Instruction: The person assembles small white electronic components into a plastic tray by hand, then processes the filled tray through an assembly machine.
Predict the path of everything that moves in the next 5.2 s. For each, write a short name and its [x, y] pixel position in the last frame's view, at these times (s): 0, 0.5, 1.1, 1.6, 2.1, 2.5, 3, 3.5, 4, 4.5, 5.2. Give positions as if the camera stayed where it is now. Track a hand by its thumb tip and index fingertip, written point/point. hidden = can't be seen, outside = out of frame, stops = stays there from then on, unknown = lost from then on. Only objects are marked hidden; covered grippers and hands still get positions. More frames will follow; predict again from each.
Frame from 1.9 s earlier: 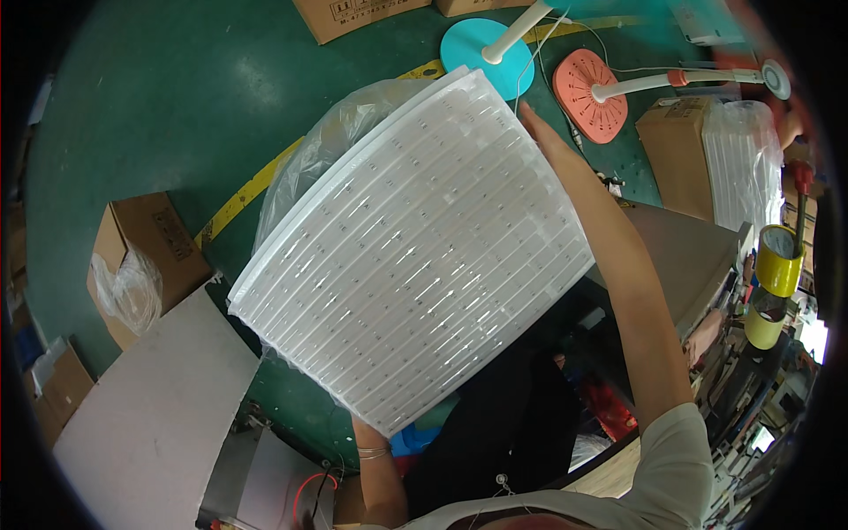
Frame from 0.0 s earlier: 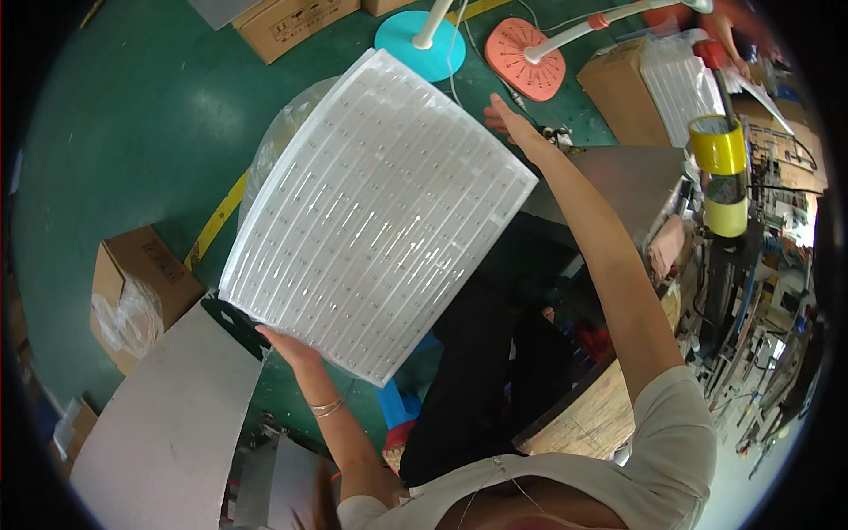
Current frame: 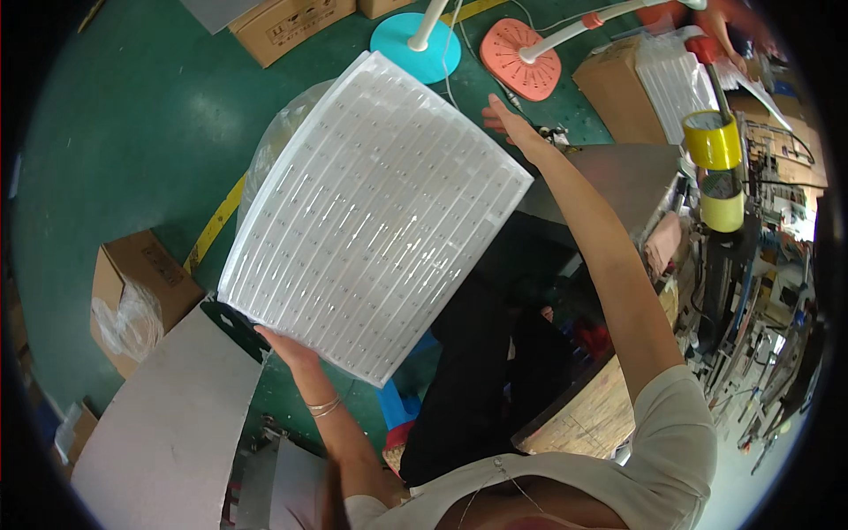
stack of empty white plastic trays: hidden hidden hidden [589, 451] [589, 451] [589, 451] [589, 451] [574, 458] [562, 445] [555, 438] [565, 449]
large clear plastic bag: hidden hidden hidden [593, 455] [593, 455] [593, 455] [579, 473] [614, 497] [611, 489] stops
left hand: [254, 331]/[268, 298] [248, 307]/[263, 276] [236, 316]/[255, 295] [348, 307]/[305, 260] [632, 447]/[637, 440] [603, 423]/[606, 413] [600, 396]/[603, 375] [599, 399]/[599, 376] [600, 392]/[597, 376] [600, 399]/[601, 376] [609, 430]/[607, 415]
right hand: [490, 95]/[483, 116] [479, 113]/[462, 134] [505, 104]/[500, 108] [515, 447]/[506, 425] [564, 470]/[566, 463] [508, 479]/[511, 478] [516, 474]/[512, 476] [554, 496]/[541, 494] [524, 474]/[523, 478] [529, 478]/[517, 475] [547, 493]/[540, 486]

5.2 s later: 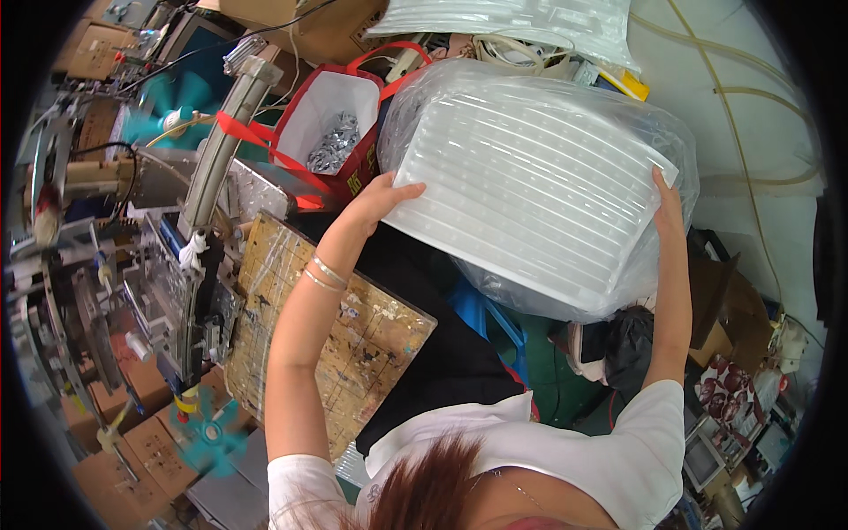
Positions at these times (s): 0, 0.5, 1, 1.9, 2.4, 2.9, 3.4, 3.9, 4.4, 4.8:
stack of empty white plastic trays: [530, 188] [471, 228] [399, 306] [327, 336] [328, 339] [335, 334] [334, 341] stops
left hand: [422, 187]/[414, 181] [362, 314]/[363, 273] [321, 443]/[318, 411] [313, 437]/[308, 426] [307, 448]/[308, 438] [306, 448]/[306, 438] [293, 457]/[288, 450] [440, 462]/[442, 436] [495, 420]/[483, 408] [494, 419]/[481, 409]

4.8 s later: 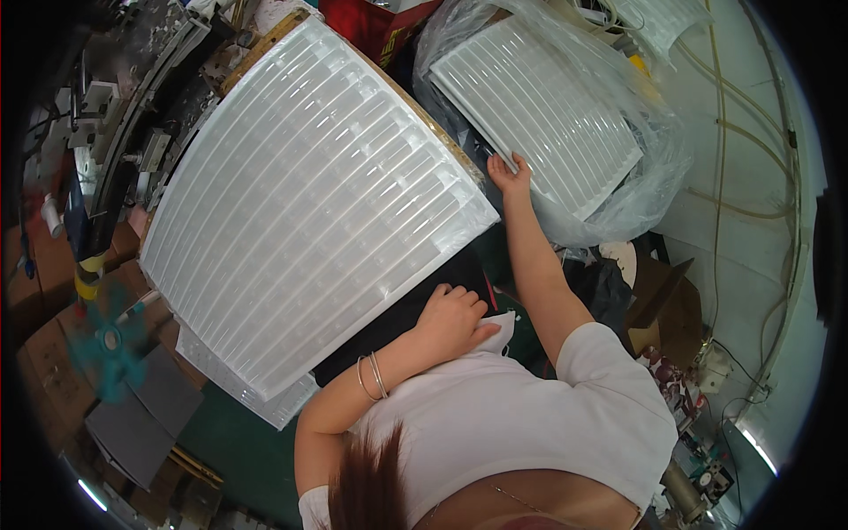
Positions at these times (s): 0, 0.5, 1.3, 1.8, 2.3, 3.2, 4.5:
left hand: [494, 331]/[475, 320] [492, 330]/[479, 312] [490, 326]/[480, 305] [489, 328]/[479, 306] [488, 330]/[479, 308] [493, 321]/[477, 305] [313, 363]/[313, 359]
right hand: [514, 153]/[504, 155] [534, 141]/[515, 140] [520, 147]/[497, 151] [527, 149]/[512, 145] [546, 133]/[530, 129] [522, 141]/[511, 141] [576, 143]/[574, 123]

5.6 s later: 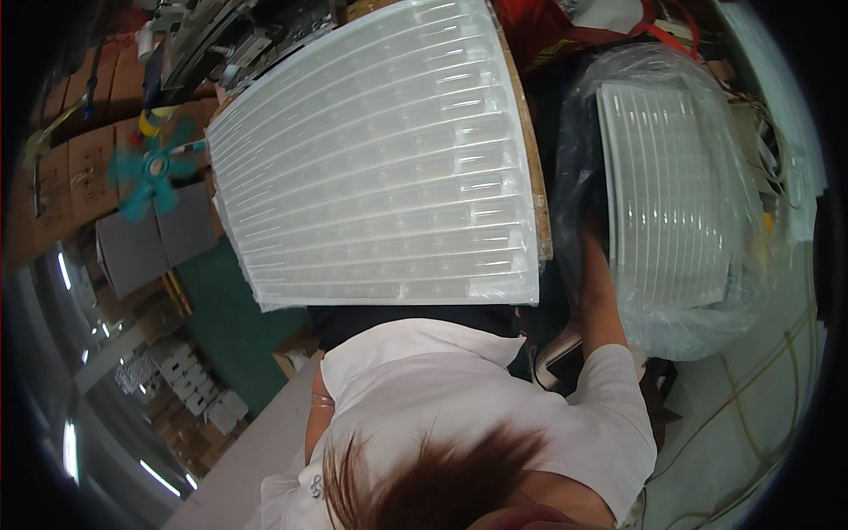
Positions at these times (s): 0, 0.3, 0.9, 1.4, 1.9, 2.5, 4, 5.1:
left hand: [312, 324]/[318, 321] [267, 319]/[267, 315] [282, 283]/[271, 273] [294, 286]/[281, 277] [307, 290]/[292, 278] [293, 304]/[278, 294] [293, 310]/[296, 309] [425, 316]/[435, 315]
right hand: [592, 220]/[597, 212] [576, 221]/[579, 218] [600, 218]/[615, 212] [528, 274]/[547, 277] [560, 273]/[569, 260] [607, 228]/[609, 217] [556, 218]/[561, 205] [278, 310]/[265, 296]

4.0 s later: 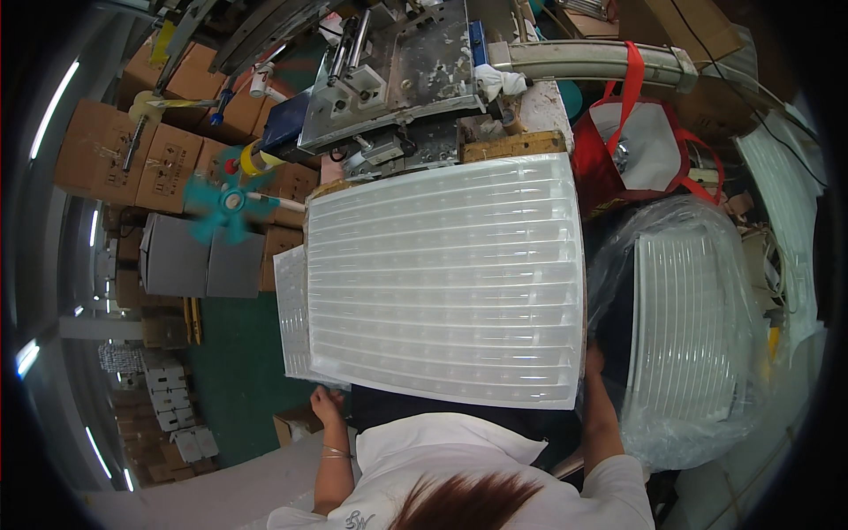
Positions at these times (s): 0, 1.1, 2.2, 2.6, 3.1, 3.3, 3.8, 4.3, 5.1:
small translucent white component: hidden hidden hidden hidden hidden [379, 243] [345, 118] [347, 45] hidden
left hand: [320, 385]/[322, 385] [441, 425]/[450, 426] [297, 310]/[297, 299] [338, 206]/[336, 212] [344, 205]/[342, 211] [317, 207]/[314, 212] [315, 211]/[323, 204] [326, 223]/[326, 223] [290, 263]/[293, 258]
right hand: [581, 352]/[588, 341] [329, 379]/[321, 363] [387, 344]/[383, 331] [428, 306]/[425, 294] [421, 286]/[414, 273] [389, 273]/[375, 251] [361, 143]/[341, 112] [347, 59]/[347, 34] [308, 281]/[286, 267]

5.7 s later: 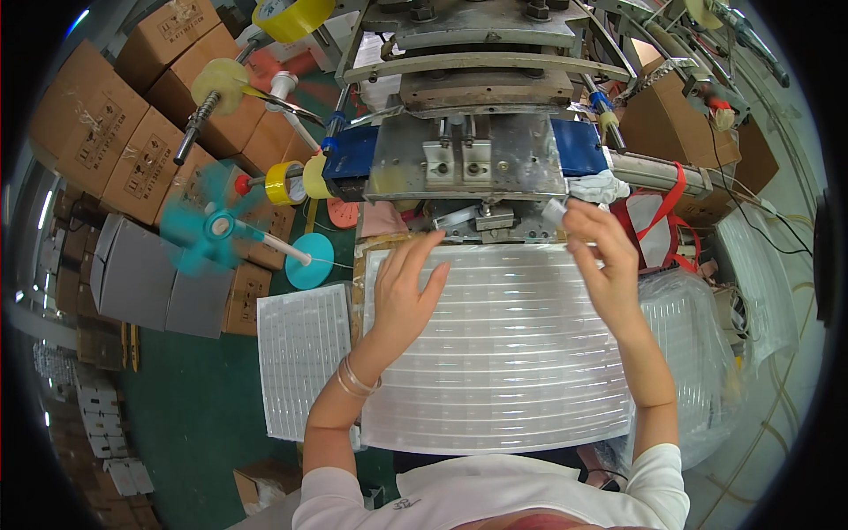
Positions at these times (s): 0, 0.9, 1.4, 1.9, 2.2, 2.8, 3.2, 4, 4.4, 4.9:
small translucent white component: [554, 211] [534, 107] hidden hidden hidden hidden hidden hidden hidden hidden
small printed translucent component: hidden hidden [470, 525] [461, 503] hidden hidden hidden [388, 240] [393, 253] hidden
small translucent white component: hidden hidden hidden hidden [420, 272] [507, 303] [606, 221] [539, 125] hidden hidden
left hand: [445, 269]/[440, 236] [484, 407]/[471, 391] [425, 448]/[416, 431] [419, 436]/[419, 413] [391, 474]/[403, 460] [472, 441]/[505, 422] [499, 242]/[515, 225] [391, 248]/[385, 234] [382, 268]/[385, 256] [419, 265]/[425, 250]
right hand: [573, 240]/[566, 220] [532, 123]/[540, 94] [439, 268]/[414, 256] [431, 260]/[407, 254] [433, 282]/[413, 269] [513, 319]/[502, 287] [611, 244]/[609, 220] [538, 141]/[545, 114] [467, 282]/[450, 268] [447, 263]/[445, 246]

